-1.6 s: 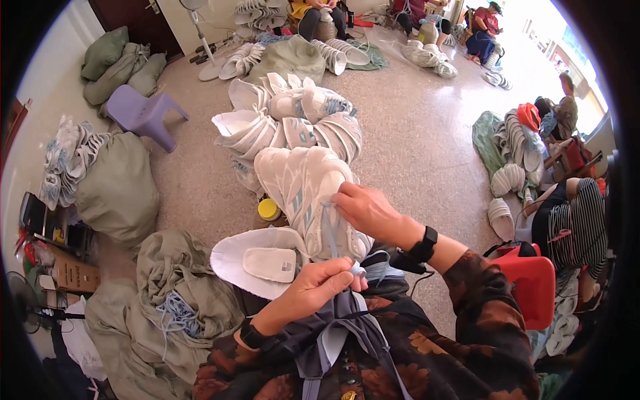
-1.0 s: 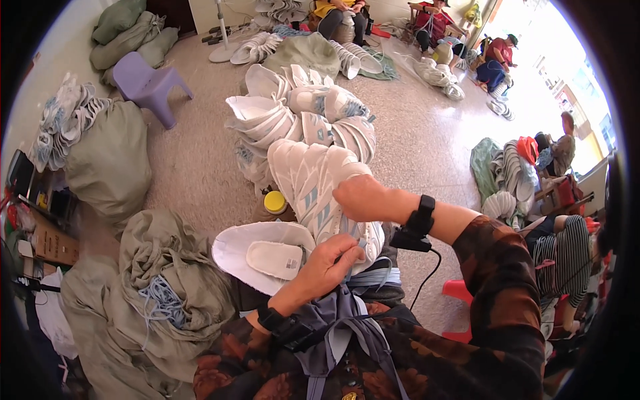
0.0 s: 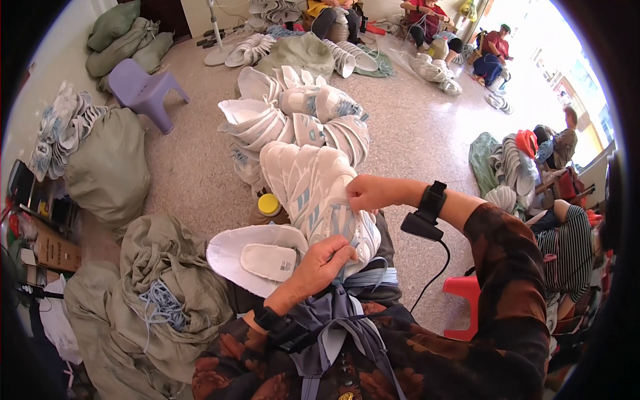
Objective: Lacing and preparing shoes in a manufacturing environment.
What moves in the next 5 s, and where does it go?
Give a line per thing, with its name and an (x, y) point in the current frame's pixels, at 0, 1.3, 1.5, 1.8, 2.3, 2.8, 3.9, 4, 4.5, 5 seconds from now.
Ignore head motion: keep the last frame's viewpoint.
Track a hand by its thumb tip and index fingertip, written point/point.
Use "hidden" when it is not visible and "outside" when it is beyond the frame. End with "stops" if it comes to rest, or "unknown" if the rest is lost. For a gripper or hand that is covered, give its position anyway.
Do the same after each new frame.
light blue shoelace: (340, 222) (344, 253) (355, 264) (339, 254) (339, 260) (360, 256) (331, 242) (317, 245) (308, 246) (312, 247)
left hand: (350, 250)/(352, 257) (374, 315)/(376, 318) (381, 325)/(379, 330) (336, 265)/(335, 264) (336, 237)/(331, 227) (359, 274)/(361, 293) (269, 318)/(271, 331) (255, 320)/(258, 332) (236, 324)/(242, 334) (242, 330)/(248, 339)
right hand: (353, 205)/(358, 207) (359, 239)/(353, 246) (345, 229)/(331, 234) (339, 256)/(326, 255) (334, 287)/(328, 297) (378, 270)/(367, 254) (398, 142)/(385, 138) (397, 142)/(383, 138) (400, 135)/(387, 127) (405, 132)/(392, 125)

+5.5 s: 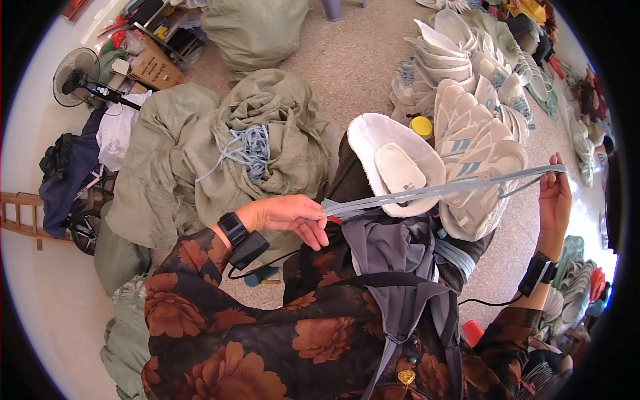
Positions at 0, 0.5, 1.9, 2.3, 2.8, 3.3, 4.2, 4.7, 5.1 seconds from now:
light blue shoelace: (450, 187) (480, 193) (463, 178) (469, 182) (479, 180) (484, 187) (486, 185) (485, 187) (488, 203)
left hand: (324, 212)/(321, 228) (287, 177)/(293, 179) (468, 182)/(472, 174) (474, 187)/(476, 175) (474, 188)/(482, 174) (473, 199)/(481, 180) (468, 214)/(467, 207) (468, 196)/(476, 187) (485, 236)/(488, 233)
right hand: (563, 168)/(556, 153) (564, 209)/(555, 192) (488, 181)/(492, 182) (487, 184)/(492, 182) (502, 195)/(502, 193) (497, 194)/(499, 193) (496, 171)/(508, 164) (499, 219)/(500, 213) (487, 217)/(493, 210)

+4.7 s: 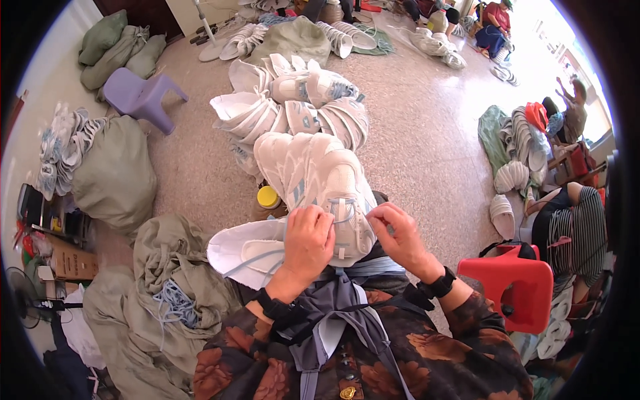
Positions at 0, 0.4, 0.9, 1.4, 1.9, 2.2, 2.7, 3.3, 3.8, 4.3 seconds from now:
light blue shoelace: (340, 208) (345, 227) (369, 340) (375, 206) (352, 207) (352, 204) (332, 243) (295, 271) (306, 267) (329, 228)
left hand: (332, 228)/(331, 217) (353, 265)/(357, 257) outside (313, 275)/(324, 281) (288, 270)/(294, 278) (286, 274)/(295, 277) (176, 264)/(177, 246) unknown
right hand: (374, 220)/(372, 214) (362, 228)/(364, 218) (375, 231)/(361, 212) (436, 141)/(421, 145) (443, 126)/(436, 132) (440, 128)/(430, 133) (475, 209)/(461, 226) (370, 206)/(364, 200) (361, 198)/(363, 195) (363, 199)/(366, 195)

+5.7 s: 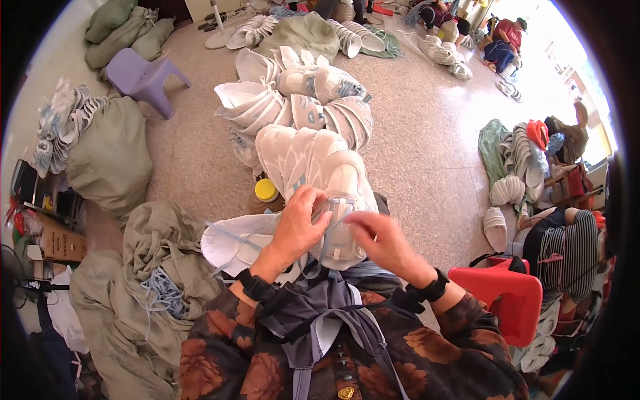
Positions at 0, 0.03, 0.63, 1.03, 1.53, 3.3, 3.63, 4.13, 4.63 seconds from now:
light blue shoelace: (332, 222) (332, 222) (339, 223) (342, 227) (354, 223) (344, 214) stops
left hand: (328, 211)/(325, 200) (328, 211)/(324, 200) (331, 211)/(331, 196) (331, 213)/(330, 199) (330, 215)/(330, 211) (283, 214)/(286, 210) (324, 204)/(323, 206) (317, 204)/(315, 203) (336, 230)/(330, 224)
right hand: (359, 224)/(353, 218) (352, 234)/(344, 227) (331, 243)/(331, 253) (345, 265)/(355, 273) (373, 247)/(368, 252) (417, 232)/(413, 230) (398, 227)/(396, 233) (386, 219)/(380, 218) (370, 210)/(368, 206)

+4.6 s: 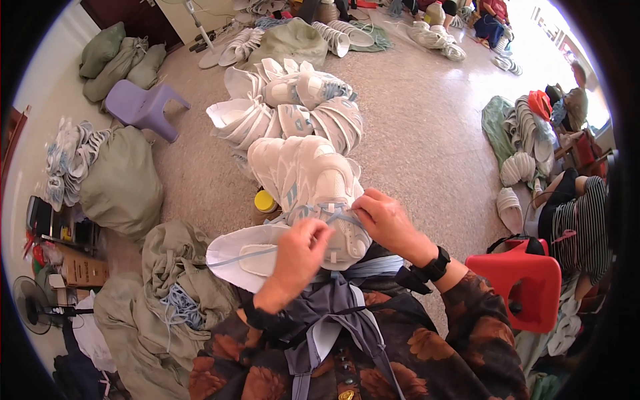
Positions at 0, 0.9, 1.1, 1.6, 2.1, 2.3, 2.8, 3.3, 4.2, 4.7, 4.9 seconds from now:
light blue shoelace: (335, 215) (323, 216) (323, 215) (326, 223) (319, 223) (298, 227) (326, 220) (339, 223) (306, 245) (310, 226) (325, 207)
left hand: (328, 233)/(321, 228) (352, 252)/(337, 222) (353, 252)/(341, 221) (344, 234)/(349, 229) (317, 240)/(321, 244) (170, 259)/(179, 260) (326, 245)/(323, 234) (334, 236)/(330, 226) (207, 320)/(204, 320) (293, 264)/(280, 247) (322, 230)/(313, 207)
right hand: (360, 209)/(358, 206) (353, 216)/(353, 214) (352, 219)/(354, 218) (353, 234)/(357, 222) (355, 225)/(359, 212) (354, 220)/(357, 207) (353, 237)/(355, 237) (353, 236)/(358, 238) (355, 229)/(358, 220) (349, 234)/(342, 220) (344, 229)/(332, 210)

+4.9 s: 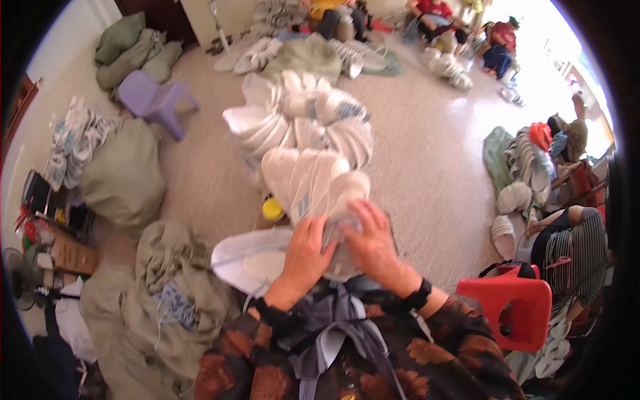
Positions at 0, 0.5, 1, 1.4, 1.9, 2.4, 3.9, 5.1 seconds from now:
light blue shoelace: (335, 222) (337, 197) (320, 209) (332, 210) (306, 221) (284, 217) (343, 219) (343, 226)
left hand: (330, 243)/(324, 220) (324, 202)/(329, 195) (319, 211)/(320, 207) (319, 209)/(318, 202) (267, 256)/(265, 240) (210, 221)/(210, 214) (325, 219)/(326, 217) (323, 225)/(322, 214)
right hand: (351, 243)/(341, 225) (345, 208)/(340, 197) (328, 217)/(330, 205) (432, 243)/(432, 241) (352, 226)/(355, 212) (342, 225)/(358, 217) (354, 228)/(359, 217) (376, 258)/(378, 252)

